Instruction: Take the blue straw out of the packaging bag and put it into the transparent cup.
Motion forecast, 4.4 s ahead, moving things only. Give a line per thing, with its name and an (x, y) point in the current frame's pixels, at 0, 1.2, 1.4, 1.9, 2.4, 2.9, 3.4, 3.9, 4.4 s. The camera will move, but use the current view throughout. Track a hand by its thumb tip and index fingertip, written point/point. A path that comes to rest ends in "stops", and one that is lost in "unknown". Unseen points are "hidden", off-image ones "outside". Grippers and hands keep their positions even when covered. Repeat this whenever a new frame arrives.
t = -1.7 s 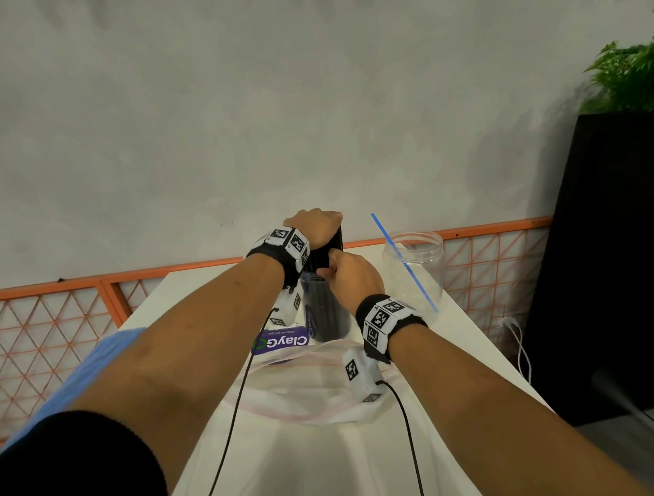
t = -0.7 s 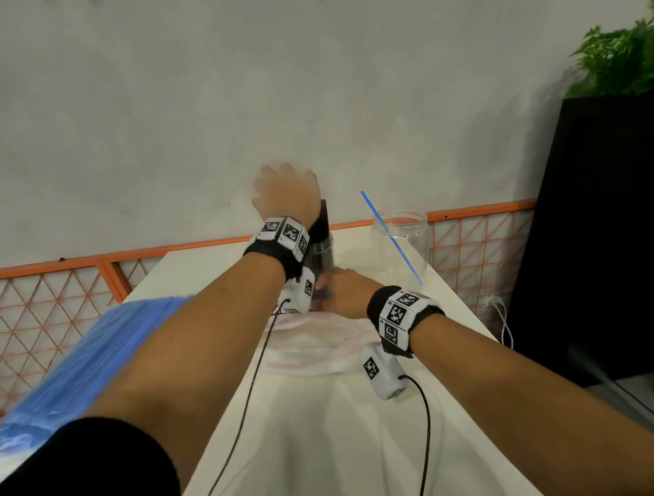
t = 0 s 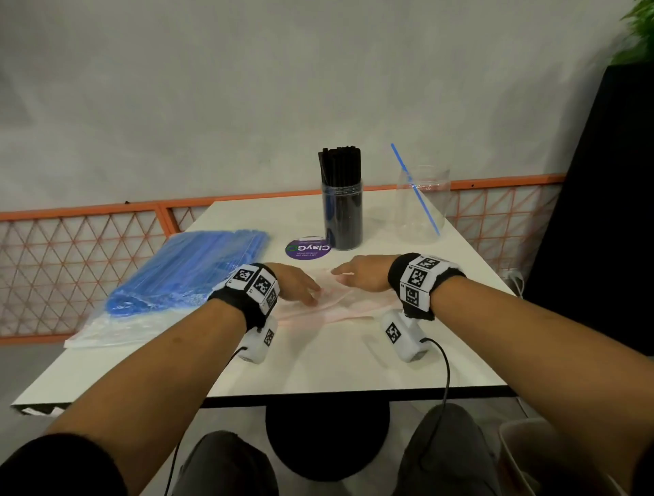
wide clear plastic jar: (422, 204) (404, 211) (403, 210) (329, 56) (295, 221) (286, 208) stops
clear bag of blue straws: (186, 274) (198, 268) (196, 267) (209, 246) (197, 220) (233, 90) (336, 107) (331, 139) (353, 217)
left hand: (314, 302)/(318, 287) (242, 282)/(208, 267) (235, 297)/(209, 264) (193, 251)/(183, 234) (174, 214)/(161, 199) (182, 98)/(187, 61) (287, 42)/(277, 18) (280, 58)/(276, 54) (309, 100)/(306, 112)
right hand: (338, 280)/(335, 273) (411, 186)/(413, 177) (413, 180)/(412, 179) (337, 78)/(339, 67) (302, 209)/(294, 204) (293, 173)/(297, 149) (325, 76)/(315, 40) (359, 102)/(367, 83) (432, 99)/(420, 98)

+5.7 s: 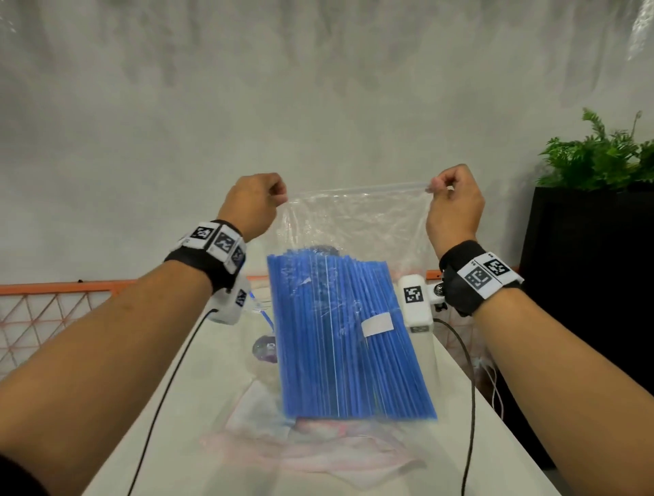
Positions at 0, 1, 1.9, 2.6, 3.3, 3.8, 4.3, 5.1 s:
clear bag of blue straws: (345, 327) (329, 328) (327, 337) (320, 327) (323, 327) (326, 328) (323, 333) (322, 337)
left hand: (278, 199)/(282, 201) (283, 259)/(266, 240) (265, 282)/(268, 249) (279, 277)/(292, 254) (293, 265)/(306, 275) (300, 262)/(303, 268) (297, 265)/(306, 273) (271, 316)/(284, 316)
right hand: (441, 182)/(436, 186) (350, 244)/(352, 205) (350, 319)/(348, 232) (345, 317)/(333, 277) (346, 275)/(331, 279) (355, 266)/(332, 277) (356, 258)/(331, 274) (354, 312)/(346, 324)

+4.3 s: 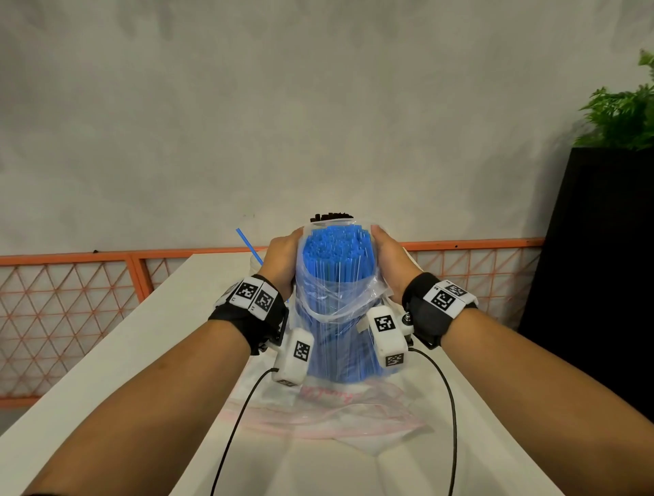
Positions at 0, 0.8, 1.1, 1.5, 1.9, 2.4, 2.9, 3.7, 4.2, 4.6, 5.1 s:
left hand: (310, 232)/(320, 241) (283, 286)/(297, 286) (292, 289)/(295, 237) (342, 319)/(303, 234) (351, 308)/(330, 259) (340, 285)/(327, 263) (338, 264)/(332, 248) (348, 315)/(331, 257) (349, 291)/(323, 233) (347, 287)/(317, 220) (353, 269)/(331, 235)
right hand: (374, 224)/(346, 242) (371, 283)/(362, 294) (369, 290)/(364, 300) (371, 286)/(365, 293) (369, 232)/(339, 244) (372, 299)/(344, 262) (335, 296)/(340, 249) (337, 333)/(341, 261) (339, 308)/(344, 248) (337, 301)/(340, 237) (343, 289)/(348, 249)

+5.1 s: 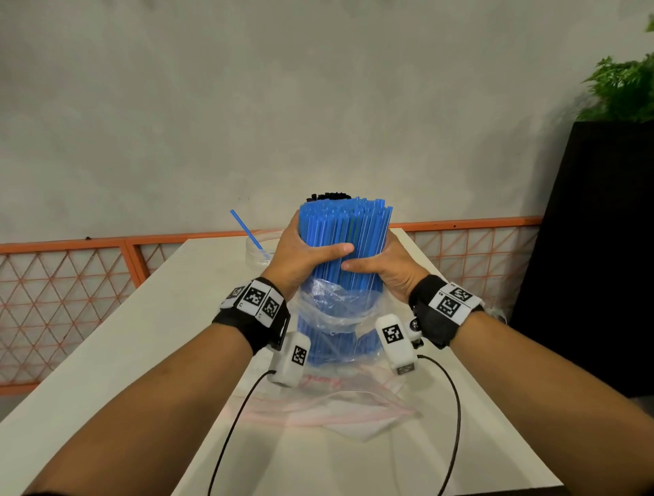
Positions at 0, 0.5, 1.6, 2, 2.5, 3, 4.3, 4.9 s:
handful of blue straws: hidden hidden (308, 222) (307, 220) (301, 210) (286, 185) (254, 215) (263, 279)
left hand: (352, 248)/(328, 214) (359, 250)/(340, 216) (331, 222)/(328, 219) (331, 211)/(329, 216) (315, 146)/(308, 165) (289, 105)/(285, 118) (267, 132)/(260, 143) (282, 230)/(272, 241)
right hand: (342, 268)/(346, 229) (351, 262)/(357, 230) (355, 240)/(360, 225) (356, 241)/(360, 225) (358, 240)/(362, 226) (358, 238)/(363, 227) (360, 229)/(362, 227) (364, 225)/(364, 225)

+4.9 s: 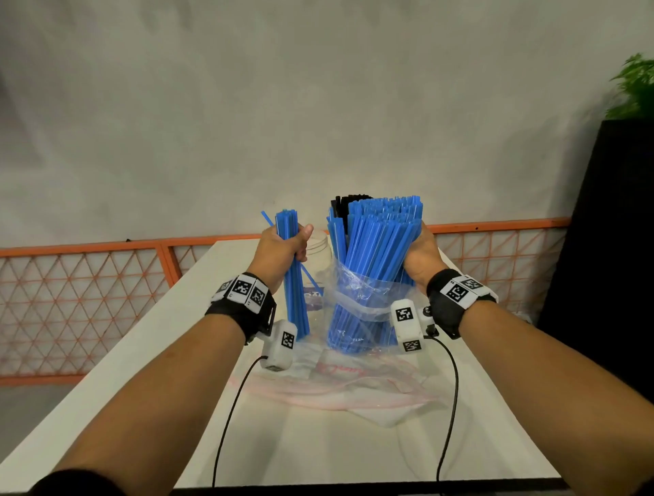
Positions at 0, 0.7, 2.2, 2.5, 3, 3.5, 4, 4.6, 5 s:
handful of blue straws: (292, 274) (289, 277) (308, 245) (310, 257) stops
handful of blue straws: hidden hidden hidden hidden hidden (334, 235) (327, 211) (285, 161) (276, 271)
left hand: (310, 229)/(301, 238) (309, 263)/(301, 274) (332, 202)/(321, 200) (306, 193)/(300, 183) (357, 243)/(350, 232) (353, 217)/(350, 218) (330, 155)/(328, 175) (287, 92)/(282, 109) (292, 241)/(285, 249)

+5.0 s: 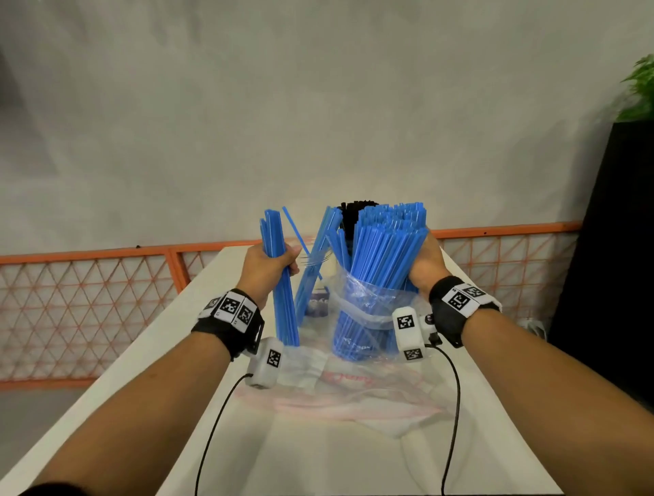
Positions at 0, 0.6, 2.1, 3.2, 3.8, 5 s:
handful of blue straws: (314, 266) (314, 266) (313, 260) (312, 245) (315, 255) (315, 255)
handful of blue straws: (281, 278) (280, 280) (306, 253) (314, 239) (311, 254) (311, 254)
left hand: (297, 248)/(290, 256) (298, 246)/(294, 259) (322, 231)/(314, 230) (331, 217)/(321, 208) (322, 231)/(322, 197) (329, 145)/(331, 163)

